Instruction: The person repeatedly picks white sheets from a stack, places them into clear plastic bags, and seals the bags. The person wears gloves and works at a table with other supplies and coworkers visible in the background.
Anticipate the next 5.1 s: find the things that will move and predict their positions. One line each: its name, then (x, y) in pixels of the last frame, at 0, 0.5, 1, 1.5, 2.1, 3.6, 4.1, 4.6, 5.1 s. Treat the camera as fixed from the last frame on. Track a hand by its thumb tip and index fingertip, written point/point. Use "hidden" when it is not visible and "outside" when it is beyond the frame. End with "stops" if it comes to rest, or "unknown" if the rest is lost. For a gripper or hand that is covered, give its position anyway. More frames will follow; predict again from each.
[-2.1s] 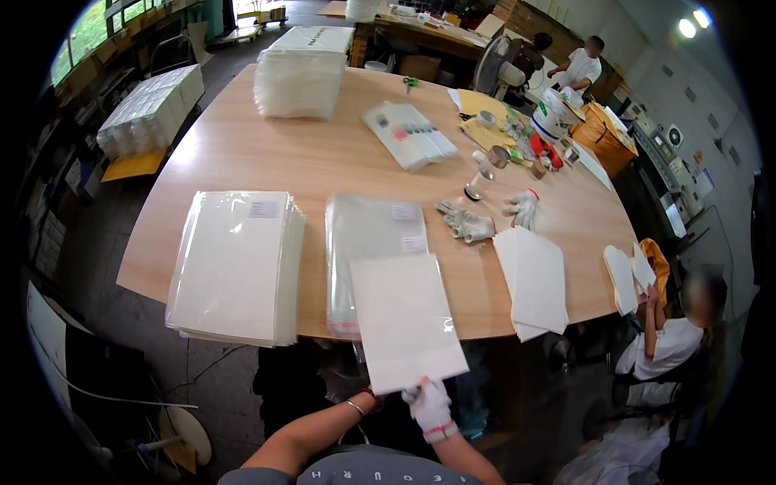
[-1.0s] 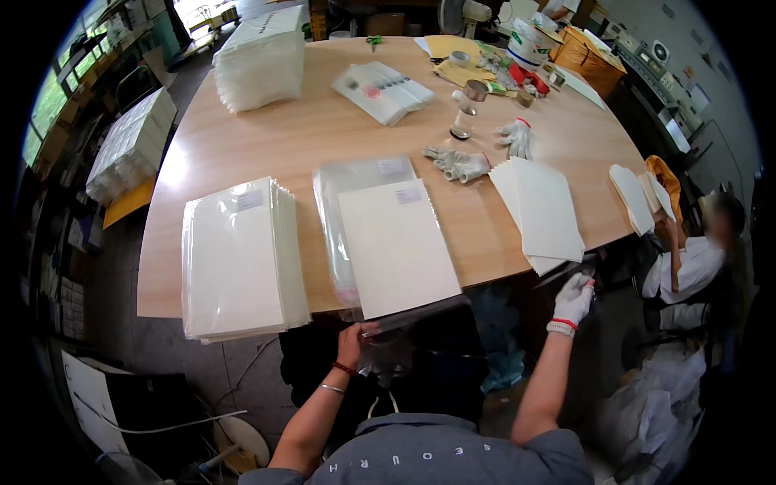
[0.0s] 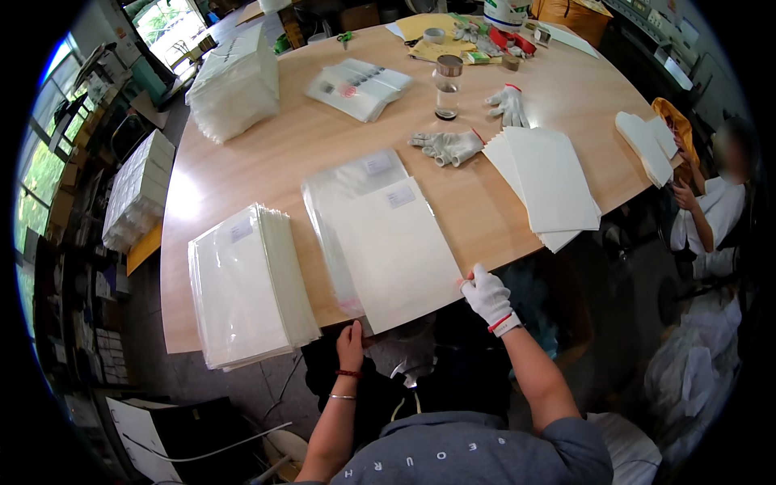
white sheet: (395, 253) (293, 266) (243, 283) stops
clear plastic bag: (395, 253) (293, 266) (243, 283) stops
white sheet: (554, 178) (554, 178) (554, 178) (553, 176) (568, 177) (457, 295) (403, 247) stops
clear plastic bag: (339, 200) (339, 200) (339, 200) (339, 200) (339, 200) (363, 222) (404, 248) stops
left hand: (357, 324)/(363, 330) (257, 344)/(256, 342) (252, 323)/(239, 300) (251, 336)/(233, 313) (370, 281)/(367, 269) (409, 283)/(410, 278) (428, 319)/(434, 315) (382, 332)/(398, 328) (369, 331)/(391, 335)
right hand: (464, 280)/(473, 277) (368, 312)/(359, 301) (310, 318)/(307, 315) (537, 231)/(545, 225) (592, 204)/(591, 207) (511, 337)/(504, 325) (450, 296)/(445, 298) (393, 337)/(397, 333) (571, 273)/(570, 276)

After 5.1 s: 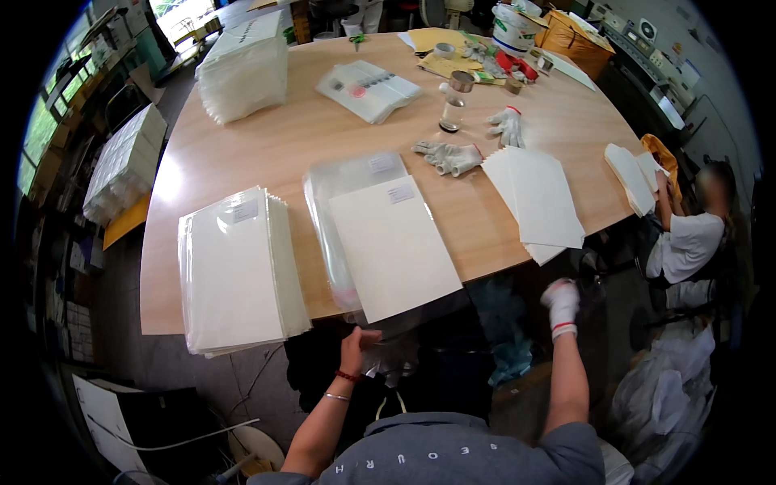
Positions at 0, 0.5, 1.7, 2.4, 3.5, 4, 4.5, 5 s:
white sheet: (393, 247) (389, 249) (224, 267) stops
clear plastic bag: (393, 250) (390, 251) (224, 267) stops
white sheet: (546, 198) (546, 198) (546, 198) (543, 198) (440, 301) (441, 298) (432, 291) (403, 248)
clear plastic bag: (333, 198) (333, 198) (333, 198) (333, 198) (333, 198) (365, 216) (368, 225) (403, 251)
left hand: (355, 327)/(377, 334) (369, 334)/(365, 329) (194, 330)/(176, 312) (235, 322)/(204, 296) (344, 255)/(342, 248) (350, 268)/(348, 271) (386, 277)/(386, 272) (418, 323)/(419, 314)
right hand: (551, 287)/(550, 290) (463, 298)/(461, 297) (269, 317)/(271, 308) (524, 243)/(533, 243) (497, 342)/(490, 338) (488, 343)/(482, 345) (481, 345)/(476, 345) (432, 307)/(426, 308)

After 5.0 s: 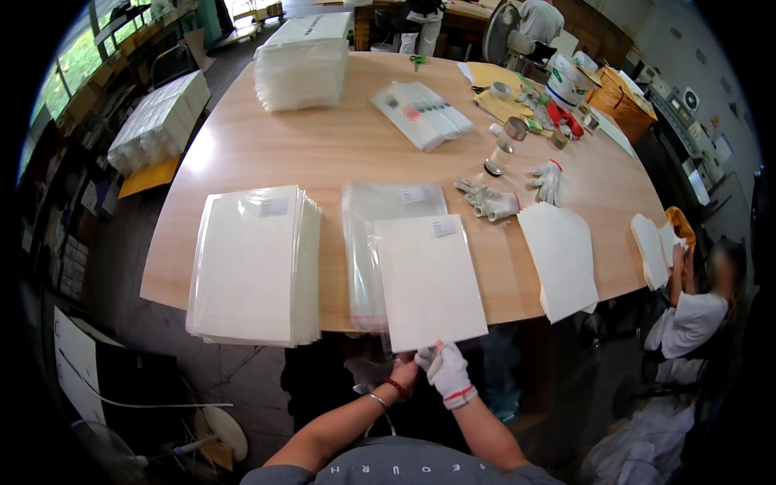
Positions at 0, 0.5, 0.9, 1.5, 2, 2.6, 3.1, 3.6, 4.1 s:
white sheet: (429, 281) (429, 276) (426, 277) (432, 278) (422, 283) (247, 258) stops
clear plastic bag: (426, 283) (429, 279) (426, 280) (433, 280) (423, 283) (248, 258) stops
white sheet: (561, 259) (561, 259) (561, 259) (561, 259) (561, 259) (561, 259) (561, 259) (566, 263) (562, 276)
left hand: (424, 355)/(426, 346) (382, 348)/(394, 349) (372, 343)/(388, 348) (379, 352)/(379, 345) (365, 338)/(363, 345) (192, 317)/(190, 303) (245, 299)/(241, 275) (287, 327)/(290, 309) (391, 305)/(388, 295)
right hand: (443, 343)/(437, 343) (402, 355)/(404, 353) (542, 321)/(539, 324) (479, 337)/(480, 336) (473, 328)/(479, 329) (295, 313)/(294, 303) (426, 317)/(427, 314) (585, 314)/(576, 310) (589, 322)/(587, 312)

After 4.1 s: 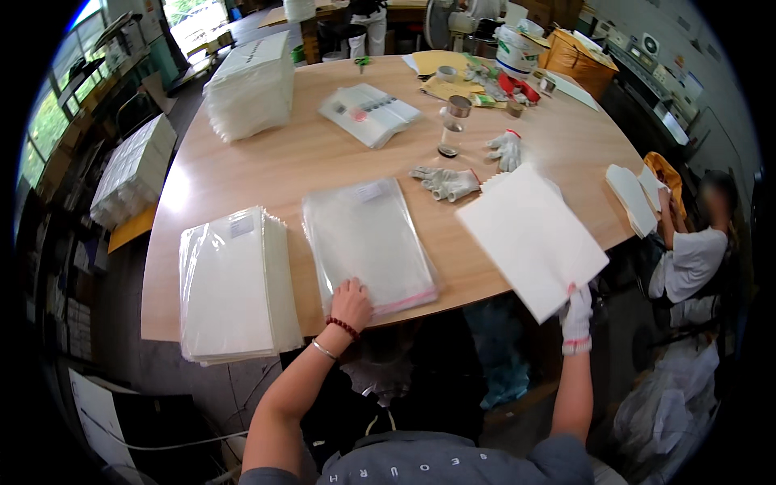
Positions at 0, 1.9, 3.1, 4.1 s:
white sheet: (532, 240) (403, 289) (390, 269) (390, 279)
clear plastic bag: (367, 246) (403, 287) (388, 272) (387, 279)
left hand: (368, 302)/(362, 293) (412, 344)/(415, 337) (352, 349)/(354, 344) (359, 340)/(360, 341)
right hand: (573, 282)/(569, 271) (441, 338)/(438, 338) (526, 336)/(527, 333) (450, 316)/(449, 305)

